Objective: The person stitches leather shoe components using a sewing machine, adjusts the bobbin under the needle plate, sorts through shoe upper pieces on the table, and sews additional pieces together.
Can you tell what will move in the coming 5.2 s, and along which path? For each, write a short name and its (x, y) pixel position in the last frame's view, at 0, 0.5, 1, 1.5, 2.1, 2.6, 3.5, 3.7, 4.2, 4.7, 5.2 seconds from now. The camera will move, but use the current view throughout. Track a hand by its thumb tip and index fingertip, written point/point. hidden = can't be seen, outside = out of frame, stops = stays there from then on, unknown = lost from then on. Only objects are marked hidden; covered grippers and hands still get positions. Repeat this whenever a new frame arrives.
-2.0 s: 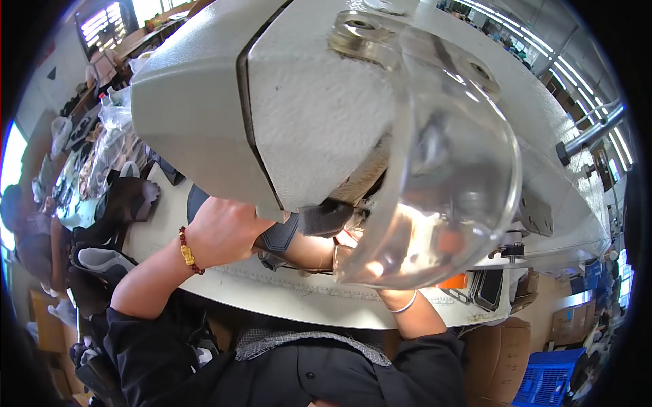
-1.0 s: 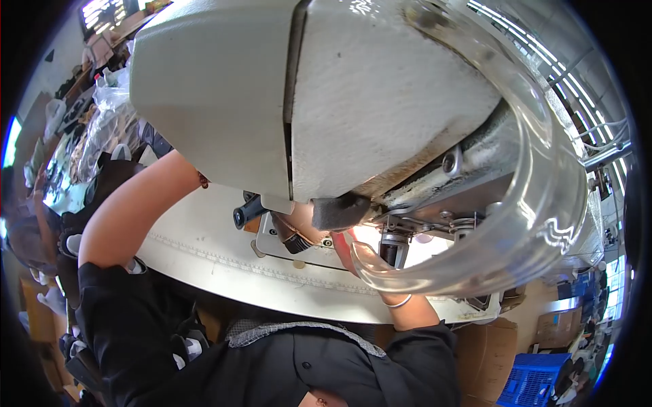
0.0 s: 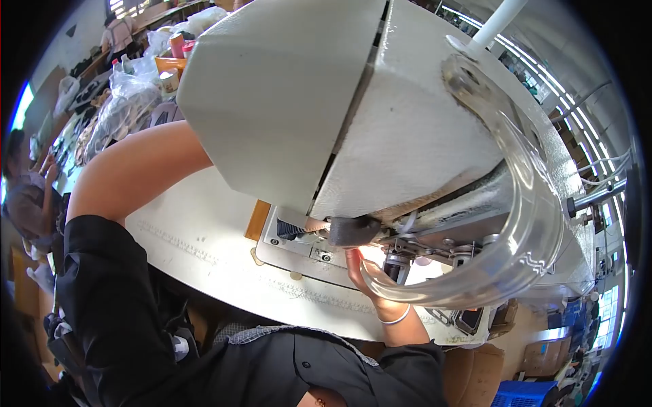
brown leather shoe upper with black panels: (304, 226) (293, 231) (273, 232) (290, 258) (294, 248) (297, 249) (293, 292) (294, 291) (288, 284) (292, 279) (290, 275)
left hand: (270, 171)/(289, 155) (265, 180)/(287, 161) (243, 229)/(271, 205) (301, 247)/(306, 229) (306, 230)/(303, 214) (311, 234)/(311, 218) (317, 229)/(319, 217) (319, 222)/(323, 218) (317, 213)/(331, 197) (312, 210)/(325, 194) (316, 206)/(329, 190)
right hand: (354, 258)/(356, 239) (358, 254)/(361, 238) (289, 277)/(299, 263) (280, 277)/(285, 283) (290, 260)/(287, 253) (294, 258)/(294, 261) (354, 257)/(365, 234) (357, 254)/(355, 234) (356, 246)/(360, 236) (361, 249)/(367, 232) (361, 252)/(366, 242)

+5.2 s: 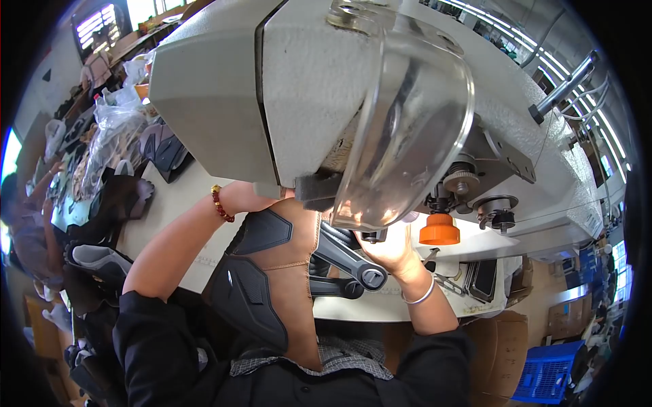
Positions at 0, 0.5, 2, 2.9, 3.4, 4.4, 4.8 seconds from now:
brown leather shoe upper with black panels: (287, 260) (283, 258) (296, 248) (306, 250) (310, 247) (300, 258) (297, 256)
left hand: (302, 191)/(313, 174) (303, 188)/(313, 172) (293, 241)/(304, 227) (300, 246)/(312, 223) (298, 239)/(298, 231) (298, 232)/(306, 219) (293, 230)/(298, 221)
right hand: (353, 228)/(355, 216) (352, 219)/(356, 212) (280, 272)/(279, 277) (295, 274)/(290, 270) (295, 270)/(297, 239) (307, 240)/(302, 225) (304, 242)/(303, 225)

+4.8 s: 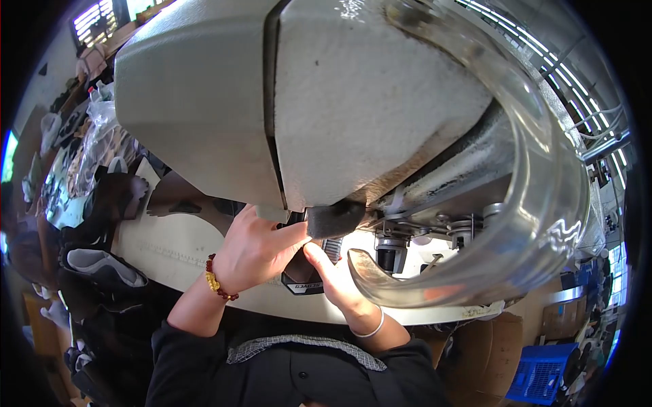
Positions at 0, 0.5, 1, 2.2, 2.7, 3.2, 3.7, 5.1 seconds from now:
brown leather shoe upper with black panels: (300, 267) (303, 260) (301, 256) (201, 205) (199, 213) (194, 205) (195, 208) (225, 259)
left hand: (296, 241)/(302, 233) (297, 232)/(311, 224) (295, 230)/(294, 223) (288, 227)/(303, 213) (280, 220)/(292, 212) (282, 213)/(288, 209) (293, 197)/(299, 186) (289, 160)/(296, 148)
right hand: (306, 249)/(305, 231) (324, 246)/(321, 226) (314, 242)/(312, 228) (348, 235)/(345, 215) (364, 255)/(358, 236) (370, 259)/(362, 242) (346, 224)/(341, 209) (340, 233)/(328, 222)

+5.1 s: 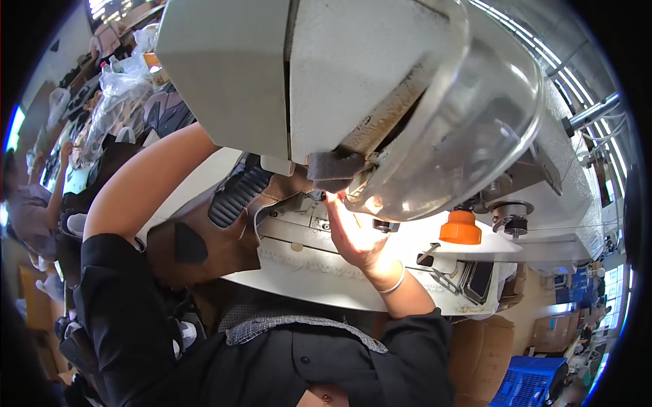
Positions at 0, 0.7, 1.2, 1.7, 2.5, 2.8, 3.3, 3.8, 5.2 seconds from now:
brown leather shoe upper with black panels: (224, 224) (234, 237) (234, 237) (285, 278) (290, 270) (291, 269) (324, 265) (331, 264) (291, 254)
left hand: (296, 134)/(304, 124) (300, 132)/(308, 117) (304, 142)/(314, 126) (304, 177)/(314, 163) (308, 169)/(315, 156) (304, 160)/(311, 148) (299, 176)/(297, 158) (300, 176)/(298, 155) (270, 233)/(259, 189)
right hand: (340, 207)/(329, 194) (339, 200)/(336, 192) (340, 198)/(336, 186) (341, 201)/(338, 190) (341, 194)/(338, 180) (341, 194)/(340, 176) (331, 236)/(343, 237) (341, 233)/(347, 228) (309, 217)/(303, 220)

